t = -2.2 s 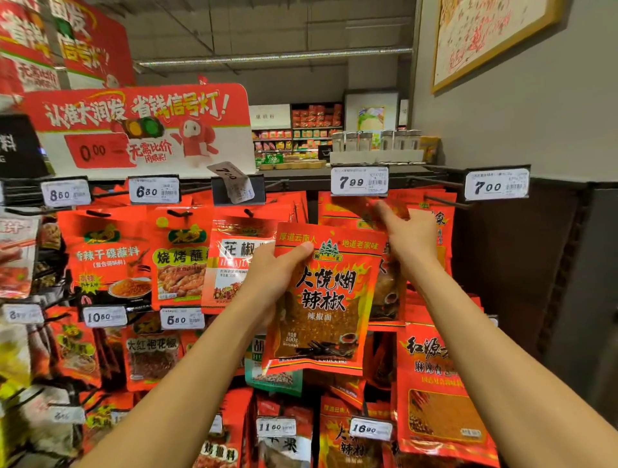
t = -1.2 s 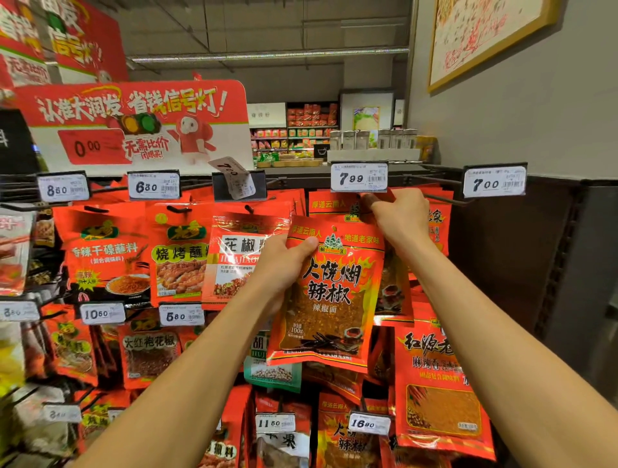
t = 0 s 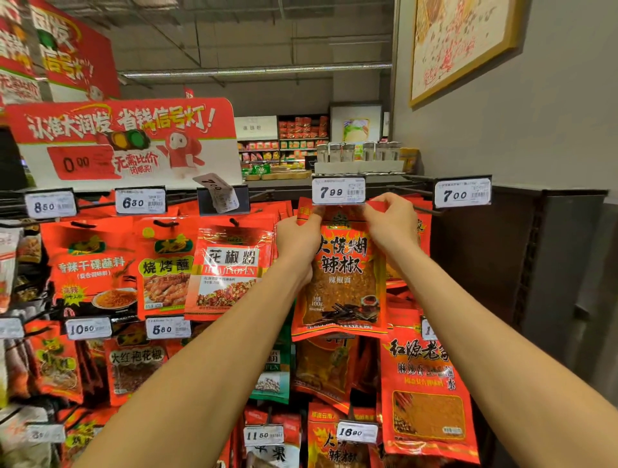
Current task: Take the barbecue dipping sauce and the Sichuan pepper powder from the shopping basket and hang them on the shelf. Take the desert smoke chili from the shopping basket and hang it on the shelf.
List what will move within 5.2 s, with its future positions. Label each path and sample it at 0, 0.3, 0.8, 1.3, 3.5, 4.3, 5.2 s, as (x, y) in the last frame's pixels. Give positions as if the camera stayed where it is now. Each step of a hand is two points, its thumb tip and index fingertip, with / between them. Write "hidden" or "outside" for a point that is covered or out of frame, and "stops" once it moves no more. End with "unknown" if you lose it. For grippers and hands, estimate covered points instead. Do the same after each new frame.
flame-print smoked chili packet: (340, 270) (339, 271) (341, 276) (334, 256) hidden hidden hidden
left hand: (321, 204)/(319, 220) (324, 207)/(320, 227) (313, 233)/(290, 225) (312, 220)/(303, 226) outside outside outside
right hand: (356, 199)/(364, 208) (355, 202)/(363, 209) (364, 218)/(383, 220) (353, 216)/(356, 223) outside outside outside

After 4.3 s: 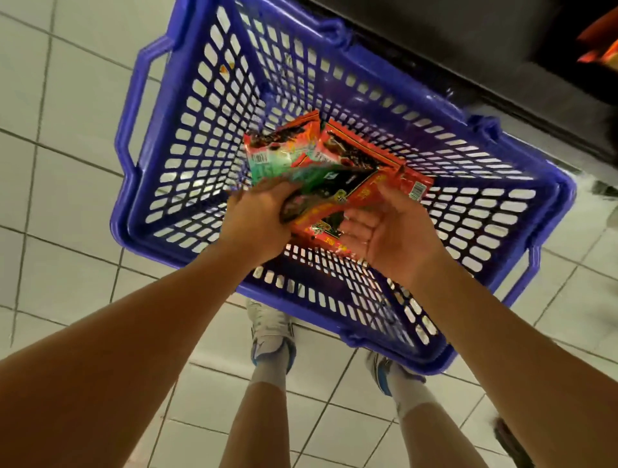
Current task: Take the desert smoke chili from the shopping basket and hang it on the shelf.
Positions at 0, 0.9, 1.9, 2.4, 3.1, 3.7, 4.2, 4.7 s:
flame-print smoked chili packet: (328, 193) (274, 170) hidden hidden hidden hidden hidden hidden
flame-print smoked chili packet: (357, 157) (349, 183) hidden hidden hidden hidden hidden hidden
left hand: (299, 214)/(302, 178) (254, 199)/(255, 208) unknown
right hand: (369, 190)/(349, 198) (366, 226)/(351, 202) unknown

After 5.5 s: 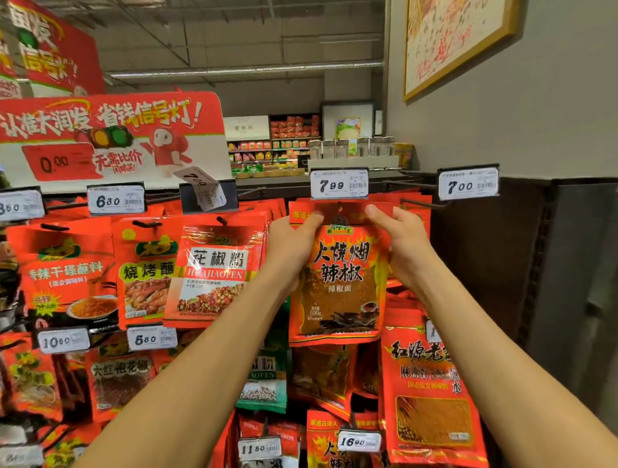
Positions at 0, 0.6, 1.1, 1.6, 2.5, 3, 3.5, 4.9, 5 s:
flame-print smoked chili packet: (339, 272) (338, 271) (329, 253) (316, 240) stops
left hand: (320, 215)/(319, 225) (316, 209)/(314, 224) (316, 204)/(299, 211) (288, 259)/(298, 264) outside unknown
right hand: (365, 207)/(357, 211) (345, 208)/(354, 209) (356, 207)/(359, 213) (369, 255)/(363, 258) outside outside outside outside outside

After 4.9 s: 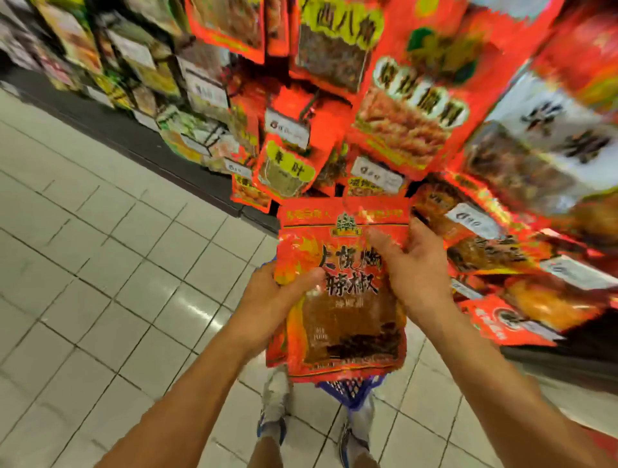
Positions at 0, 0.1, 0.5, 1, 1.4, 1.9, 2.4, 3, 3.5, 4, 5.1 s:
flame-print smoked chili packet: (345, 288) (380, 270) hidden hidden hidden hidden hidden hidden hidden hidden hidden
left hand: (327, 271)/(323, 274) (332, 233)/(342, 245) unknown
right hand: (368, 226)/(370, 220) (429, 193)/(427, 195) unknown

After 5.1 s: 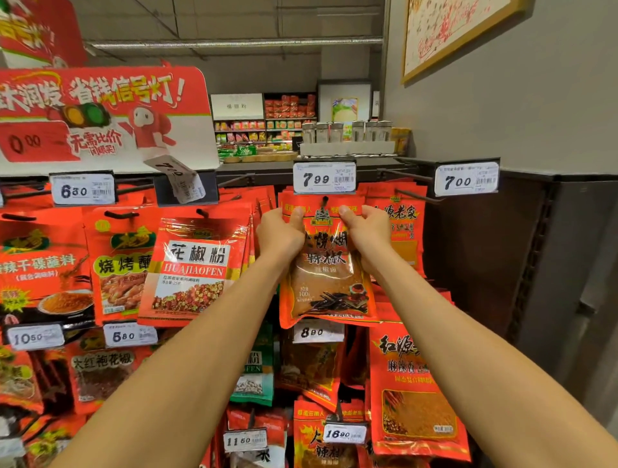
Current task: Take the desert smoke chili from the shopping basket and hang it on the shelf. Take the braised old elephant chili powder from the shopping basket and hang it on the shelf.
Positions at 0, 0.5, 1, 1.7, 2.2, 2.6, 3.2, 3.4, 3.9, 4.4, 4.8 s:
flame-print smoked chili packet: (326, 261) (323, 248) (319, 231) stops
left hand: (299, 205)/(297, 220) (297, 211)/(287, 213) (219, 320)/(233, 327) outside outside outside outside outside outside outside outside
right hand: (338, 205)/(344, 214) (355, 206)/(357, 208) (345, 316)/(336, 323) outside outside outside outside outside outside outside outside

